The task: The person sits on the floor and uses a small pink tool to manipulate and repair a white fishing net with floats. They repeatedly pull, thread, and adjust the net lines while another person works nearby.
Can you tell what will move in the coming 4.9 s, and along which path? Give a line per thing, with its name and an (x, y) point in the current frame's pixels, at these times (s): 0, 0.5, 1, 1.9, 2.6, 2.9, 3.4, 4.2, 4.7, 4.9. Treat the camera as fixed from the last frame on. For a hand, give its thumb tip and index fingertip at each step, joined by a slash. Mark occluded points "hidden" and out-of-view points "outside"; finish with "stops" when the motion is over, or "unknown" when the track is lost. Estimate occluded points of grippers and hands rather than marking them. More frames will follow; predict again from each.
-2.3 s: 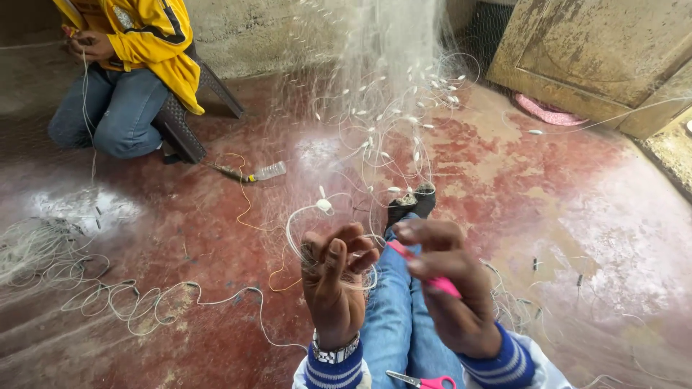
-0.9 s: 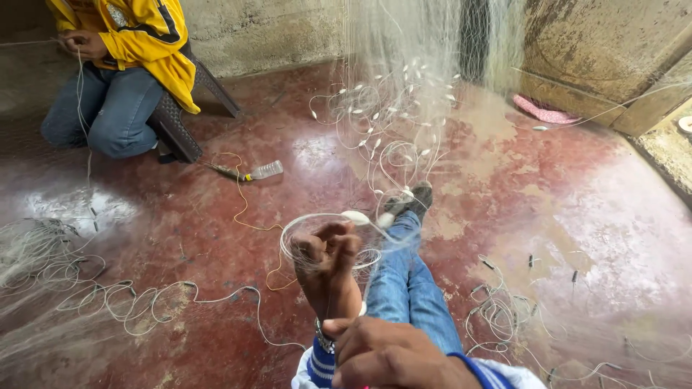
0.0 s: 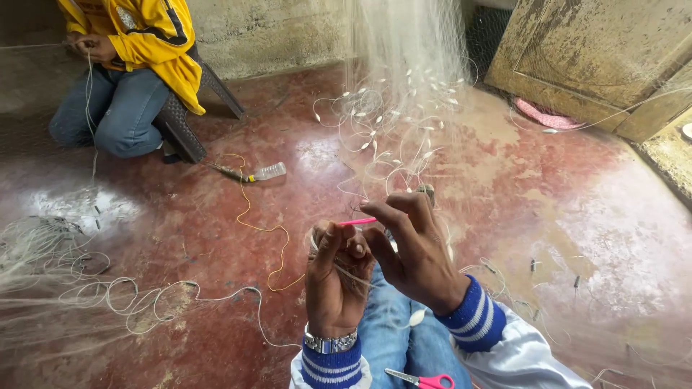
pink netting needle: (359, 221) (476, 235) (445, 289) (461, 279) (458, 280) (390, 261) (378, 255) (341, 347) (321, 363) (363, 254)
white fishing net with floats: (398, 113) (383, 118) (389, 119) (378, 121) (377, 121) (370, 124) (367, 125) (373, 120) (379, 118) (378, 118)
left hand: (337, 231)/(332, 241) (338, 233)/(327, 241) (338, 241)/(329, 238) (321, 252)/(306, 261) (327, 260)/(317, 267) (324, 264)/(316, 268) (323, 266)/(314, 268) (340, 256)/(320, 261) (338, 248)/(331, 263) (333, 245)/(328, 258)
right hand: (370, 233)/(364, 208) (494, 243)/(475, 233) (455, 301)/(426, 292) (466, 283)/(442, 277) (462, 286)/(439, 275) (395, 266)/(391, 250) (381, 258)/(378, 244) (309, 370)/(307, 361) (307, 361)/(307, 352) (387, 247)/(358, 242)

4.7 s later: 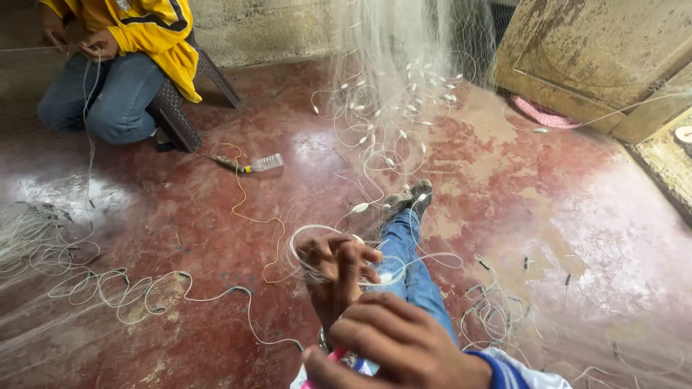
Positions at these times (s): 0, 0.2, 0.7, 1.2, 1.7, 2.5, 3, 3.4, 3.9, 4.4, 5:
pink netting needle: (331, 360) (375, 249) (376, 232) (378, 232) (381, 251) (386, 242) (359, 284) (351, 332) (354, 345) (356, 353) (349, 363)
white fishing net with floats: (389, 110) (388, 110) (389, 109) (385, 109) (383, 109) (375, 111) (377, 113) (391, 112) (398, 112) (402, 115) (404, 113)
left hand: (344, 242)/(336, 257) (338, 239)/(333, 252) (346, 242)/(336, 255) (348, 243)/(335, 254) (345, 243)/(329, 252) (348, 244)/(330, 257) (349, 245)/(333, 254) (352, 255)/(327, 259) stops
right hand: (316, 357)/(317, 348) (399, 242)/(370, 237) (387, 228)/(384, 226) (388, 232)/(387, 228) (385, 257)/(377, 234) (386, 242)/(390, 236) (371, 285)/(358, 263) (332, 345)/(329, 344) (360, 335)/(343, 331) (353, 342)/(344, 342) (345, 354)/(336, 354)

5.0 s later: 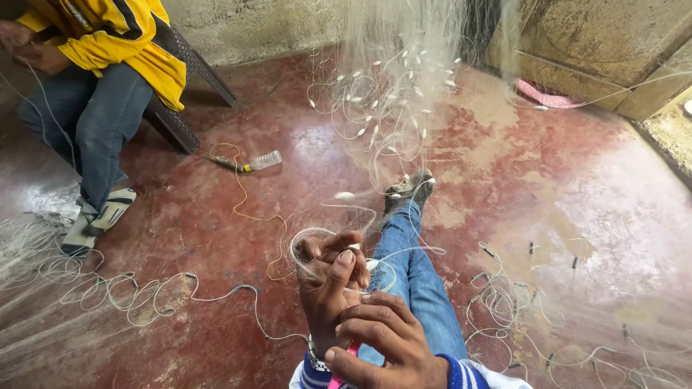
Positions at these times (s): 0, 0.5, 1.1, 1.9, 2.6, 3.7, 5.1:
pink netting needle: (344, 367) (431, 282) (429, 294) (428, 363) (389, 383) (364, 373) (469, 292)
left hand: (347, 256)/(320, 257) (343, 252)/(317, 256) (346, 256)/(321, 260) (355, 258)/(324, 258) (357, 258)/(326, 264) (358, 261)/(333, 267) (359, 257)/(336, 258)
right hand: (340, 358)/(330, 359) (432, 289)/(413, 270) (431, 299)/(416, 287) (418, 358)/(408, 343) (386, 382)/(375, 368) (370, 373)/(354, 356) (458, 292)/(435, 280)

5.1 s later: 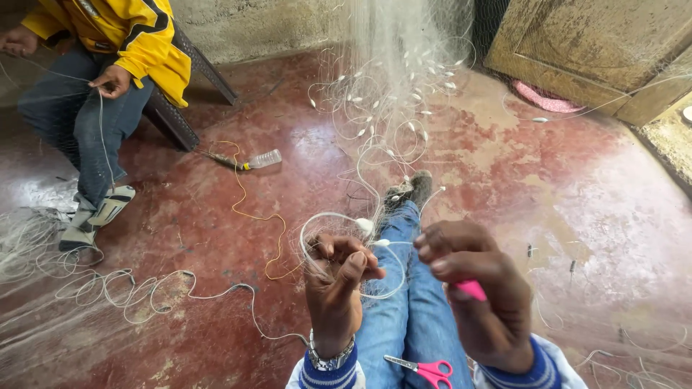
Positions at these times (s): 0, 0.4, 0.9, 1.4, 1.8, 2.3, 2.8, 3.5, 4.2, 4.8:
pink netting needle: (469, 289) (456, 283) (395, 243) (372, 243) (371, 234) (394, 264) (379, 237) (376, 242) (480, 238) (444, 280)
left hand: (359, 254)/(336, 256) (377, 253)/(340, 257) (342, 244)/(325, 254) (342, 243)/(331, 255) (352, 248)/(343, 254) (368, 239)/(333, 254) (336, 240)/(328, 259) (344, 240)/(336, 253) (349, 241)/(337, 247) (345, 247)/(338, 251)
right hand: (459, 288)/(436, 277) (461, 295)/(429, 280) (400, 246)/(391, 232) (380, 251)/(375, 229) (388, 243)/(378, 214) (416, 267)/(403, 241) (386, 237)/(387, 228) (381, 250)/(379, 230) (470, 248)/(451, 235) (450, 293)/(430, 284)

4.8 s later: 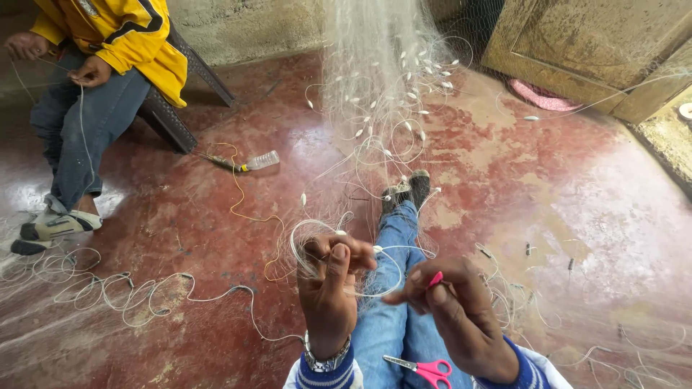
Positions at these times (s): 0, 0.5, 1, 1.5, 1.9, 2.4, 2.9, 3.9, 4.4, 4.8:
pink netting needle: (436, 280) (438, 274) (379, 271) (363, 256) (361, 265) (359, 263) (340, 304) (390, 258) (359, 262) (402, 282)
white fishing net with floats: (381, 108) (377, 106) (370, 107) (366, 110) (366, 111) (356, 110) (373, 114) stops
left hand: (339, 248)/(331, 253) (318, 255)/(304, 254) (315, 265)/(304, 258) (321, 273)/(305, 264) (322, 274)/(307, 264) (325, 276)/(308, 265) (341, 275)/(321, 262) (331, 263)/(316, 267) (336, 262)/(324, 263) (348, 266)/(329, 263)
right hand: (442, 293)/(422, 285) (442, 283)/(425, 270) (391, 272)/(382, 259) (368, 258)/(361, 248) (365, 265)/(359, 258) (368, 258)/(364, 257) (327, 331)/(321, 323) (378, 263)/(370, 256) (364, 274)/(360, 246) (405, 287)/(379, 277)

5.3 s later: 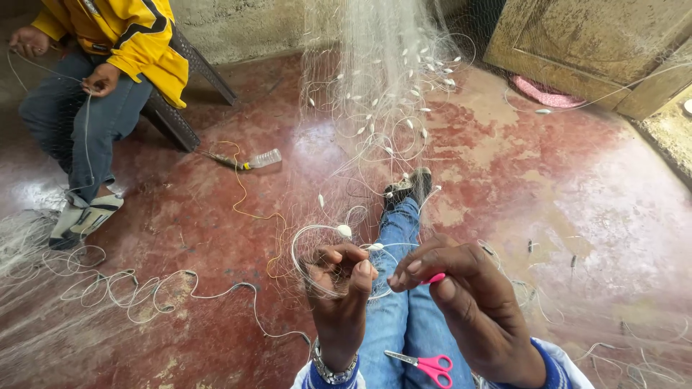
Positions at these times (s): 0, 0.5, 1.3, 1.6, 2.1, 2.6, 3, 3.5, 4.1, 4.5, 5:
pink netting needle: (435, 278) (414, 288) (370, 264) (347, 272) (440, 299) (373, 274) (348, 279) (336, 273) (338, 279) (343, 281) (338, 279)
pink-handled scissors: (422, 363) (422, 363) (422, 363) (422, 363) (422, 363) (422, 363) (422, 363) (409, 353) (388, 316) (351, 254) (332, 252)
white fishing net with floats: (374, 106) (376, 107) (371, 108) (375, 109) (364, 109) (369, 108) (369, 106) (355, 102) (347, 99) stops
left hand: (363, 263)/(341, 264) (392, 293)/(349, 285) (342, 258)/(332, 259) (352, 265)/(341, 258) (343, 259)/(329, 258) (355, 281)/(352, 267) (321, 265)/(325, 263) (312, 256)/(318, 257) (313, 255)/(323, 259) (319, 257)/(328, 259) (315, 262)/(324, 261)
right hand: (443, 284)/(415, 276) (426, 294)/(404, 294) (377, 265)/(374, 252) (359, 277)/(350, 261) (441, 302)/(427, 292) (375, 281)/(372, 270) (413, 300)/(414, 292) (421, 358)/(420, 353) (388, 267)/(382, 263) (370, 266)/(360, 256) (368, 266)/(359, 254)

